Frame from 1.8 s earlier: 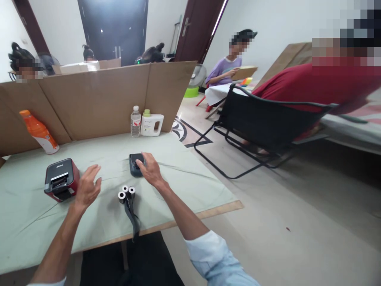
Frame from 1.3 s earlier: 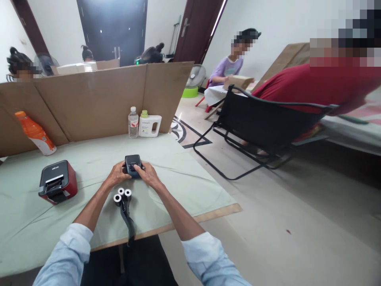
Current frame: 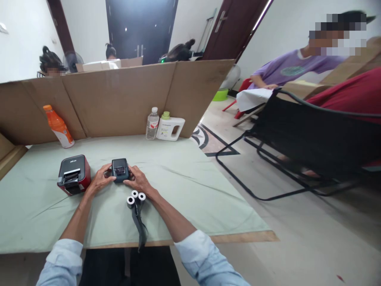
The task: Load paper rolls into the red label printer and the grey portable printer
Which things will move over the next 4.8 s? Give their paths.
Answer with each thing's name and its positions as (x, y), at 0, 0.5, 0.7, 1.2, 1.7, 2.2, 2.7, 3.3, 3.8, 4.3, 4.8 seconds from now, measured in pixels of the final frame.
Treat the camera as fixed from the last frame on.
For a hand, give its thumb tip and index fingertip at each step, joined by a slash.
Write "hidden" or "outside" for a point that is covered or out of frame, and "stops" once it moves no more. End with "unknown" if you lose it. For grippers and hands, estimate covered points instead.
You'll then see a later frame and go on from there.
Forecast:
left hand: (115, 178)/(114, 164) (115, 177)/(115, 170) (115, 177)/(115, 170) (111, 171)/(115, 169) (113, 167)/(111, 167) stops

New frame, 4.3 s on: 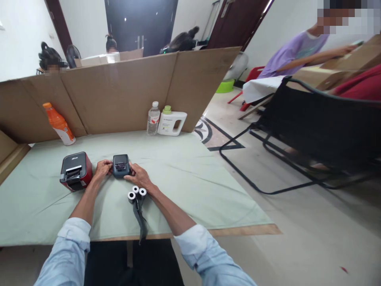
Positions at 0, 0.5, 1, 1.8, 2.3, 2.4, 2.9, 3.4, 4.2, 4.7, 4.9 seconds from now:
nearly empty dark paper roll: hidden hidden hidden hidden hidden hidden hidden (121, 162) (121, 159) (131, 156) (150, 166)
left hand: (113, 166)/(113, 164) (115, 164)/(112, 164) (113, 165)/(112, 163) (116, 161)/(117, 154) (118, 159)/(117, 152) (118, 154)/(116, 151) (118, 159)/(117, 151) (114, 149)/(114, 152) (116, 158)/(121, 157) (126, 155)/(128, 158) (143, 170)/(146, 167)
right hand: (125, 177)/(126, 165) (125, 177)/(125, 165) (125, 177)/(126, 165) (124, 177)/(125, 165) (124, 177)/(125, 163) (124, 177)/(125, 163) (124, 176)/(126, 165) (124, 176)/(125, 163) (126, 171)/(126, 159) (128, 159)/(129, 160) (150, 166)/(151, 172)

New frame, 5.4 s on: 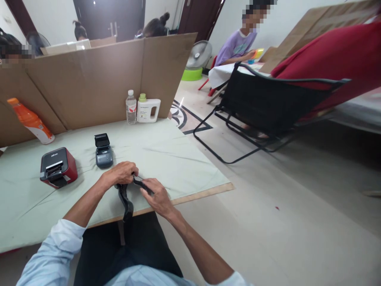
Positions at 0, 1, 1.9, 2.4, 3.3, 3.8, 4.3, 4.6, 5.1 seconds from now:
white paper roll with dark tail: (119, 176) (119, 176) (119, 176) (114, 164) (105, 163) (103, 150) stops
left hand: (130, 175)/(138, 177) (116, 187)/(119, 182) (119, 178)/(125, 176) (109, 166)/(112, 163) (99, 168)/(104, 163) (98, 154)/(103, 150) stops
right hand: (141, 188)/(137, 183) (133, 189)/(133, 174) (135, 187)/(134, 174) (128, 165)/(126, 160) (107, 174)/(107, 172) (105, 158)/(105, 157) (106, 159)/(104, 158) (106, 159)/(104, 156) (111, 156)/(111, 156)

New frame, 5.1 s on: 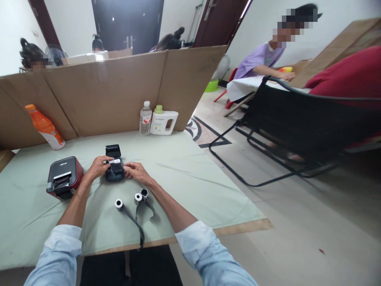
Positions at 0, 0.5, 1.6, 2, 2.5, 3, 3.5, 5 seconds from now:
white paper roll with dark tail: (114, 161) (115, 162) (123, 164) (119, 163) (114, 160) (113, 160) (114, 161) (112, 164)
left hand: (108, 165)/(115, 160) (108, 166)/(114, 161) (120, 166)/(121, 162) (119, 166)/(118, 161) (112, 161)/(113, 158) (110, 161)/(112, 159) (111, 162)/(113, 159) (111, 168)/(111, 166)
right hand: (122, 168)/(122, 168) (123, 169)/(121, 168) (126, 163)/(123, 163) (123, 164)/(121, 158) (121, 171)/(118, 165) stops

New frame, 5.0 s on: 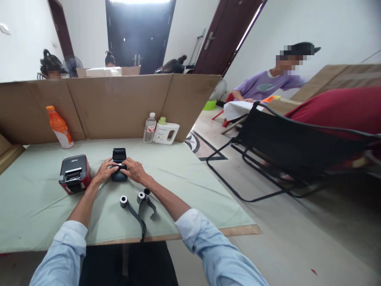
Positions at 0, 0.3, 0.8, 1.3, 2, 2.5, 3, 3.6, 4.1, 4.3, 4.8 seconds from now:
left hand: (117, 168)/(117, 166) (117, 165)/(117, 168) (117, 165)/(117, 169) (115, 162)/(115, 166) (115, 158)/(114, 151) (114, 167)/(116, 162) (113, 171)/(116, 164) (118, 180)/(117, 165) stops
right hand: (122, 170)/(121, 166) (120, 168)/(120, 166) (119, 169)/(119, 167) (119, 169)/(119, 171) (120, 172)/(117, 172) (118, 173)/(118, 175) (126, 170)/(122, 165) stops

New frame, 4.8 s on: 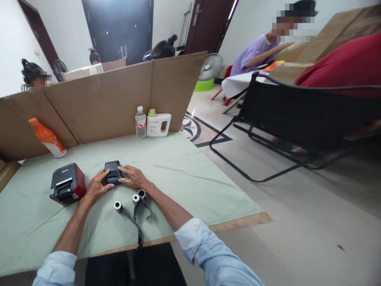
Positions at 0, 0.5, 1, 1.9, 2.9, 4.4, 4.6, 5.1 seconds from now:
red and black label printer: (67, 184) (67, 184) (67, 184) (67, 184) (67, 184) (81, 177) (97, 173) (108, 173)
grey portable printer: (113, 172) (113, 173) (114, 171) (139, 167) (140, 168) (137, 170) stops
left hand: (113, 185)/(110, 169) (112, 185)/(109, 168) (114, 183)/(110, 166) (137, 179)/(135, 160) (130, 182)/(135, 171) (70, 185)/(74, 181) (88, 178)/(91, 174) (101, 177)/(103, 173)
right hand: (119, 180)/(117, 168) (119, 180)/(118, 167) (119, 178)/(118, 167) (147, 157)/(147, 161) (149, 158)/(147, 164) unknown

